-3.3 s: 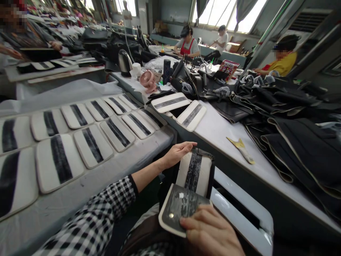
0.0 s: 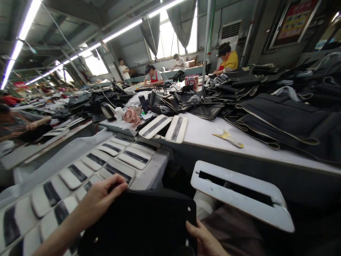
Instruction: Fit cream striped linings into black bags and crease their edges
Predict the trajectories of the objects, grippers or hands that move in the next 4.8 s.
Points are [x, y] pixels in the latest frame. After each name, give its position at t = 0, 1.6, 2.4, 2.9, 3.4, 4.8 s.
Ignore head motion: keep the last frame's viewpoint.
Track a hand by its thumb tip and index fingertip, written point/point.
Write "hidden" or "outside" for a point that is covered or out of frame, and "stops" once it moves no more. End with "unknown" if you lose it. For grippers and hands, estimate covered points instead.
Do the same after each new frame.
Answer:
black bag piece with metal studs and cream lining: [144, 224] [176, 188] [175, 200] [169, 203] [164, 206] [166, 201]
left hand: [122, 186]/[120, 189] [161, 159]/[164, 153] [169, 164]/[168, 168] [156, 159]/[167, 165] [152, 159]/[163, 164] [160, 171]/[159, 165]
right hand: [192, 219]/[186, 209] [188, 173]/[188, 173] [186, 172]/[186, 161] [179, 174]/[179, 177] [175, 170]/[173, 168] [173, 169]/[173, 165]

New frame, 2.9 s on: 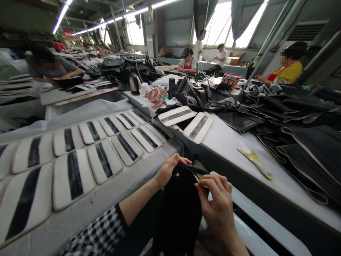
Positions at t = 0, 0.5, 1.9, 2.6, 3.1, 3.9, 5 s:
black bag piece with metal studs and cream lining: [180, 210] [171, 209] [173, 203] [174, 210] [180, 210] [179, 216] [180, 205]
left hand: [178, 153]/[186, 165] [173, 152]/[183, 163] [176, 168]/[176, 160] [190, 176]/[195, 165] [191, 180]/[197, 171] [193, 189]/[198, 169] [173, 163]/[182, 161]
right hand: [200, 183]/[199, 186] [195, 175]/[193, 172] [191, 171]/[192, 168] [193, 184]/[187, 188] [190, 219]/[180, 217] [188, 225]/[178, 222] [198, 187]/[199, 193]

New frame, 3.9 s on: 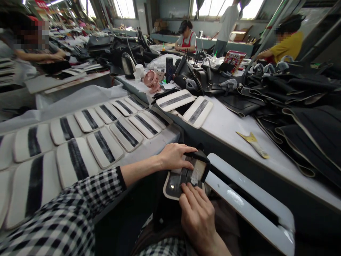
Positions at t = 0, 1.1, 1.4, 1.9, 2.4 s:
black bag piece with metal studs and cream lining: [180, 192] [182, 183] [183, 184] [182, 185] [180, 183]
left hand: [194, 168]/[198, 151] [174, 146]/[183, 144] [177, 154]/[179, 145] [177, 150]/[178, 144] [180, 149]/[180, 145]
right hand: [189, 199]/[180, 196] [198, 167]/[199, 172] [198, 168]/[198, 173] [195, 165]/[198, 165] [197, 157]/[197, 163]

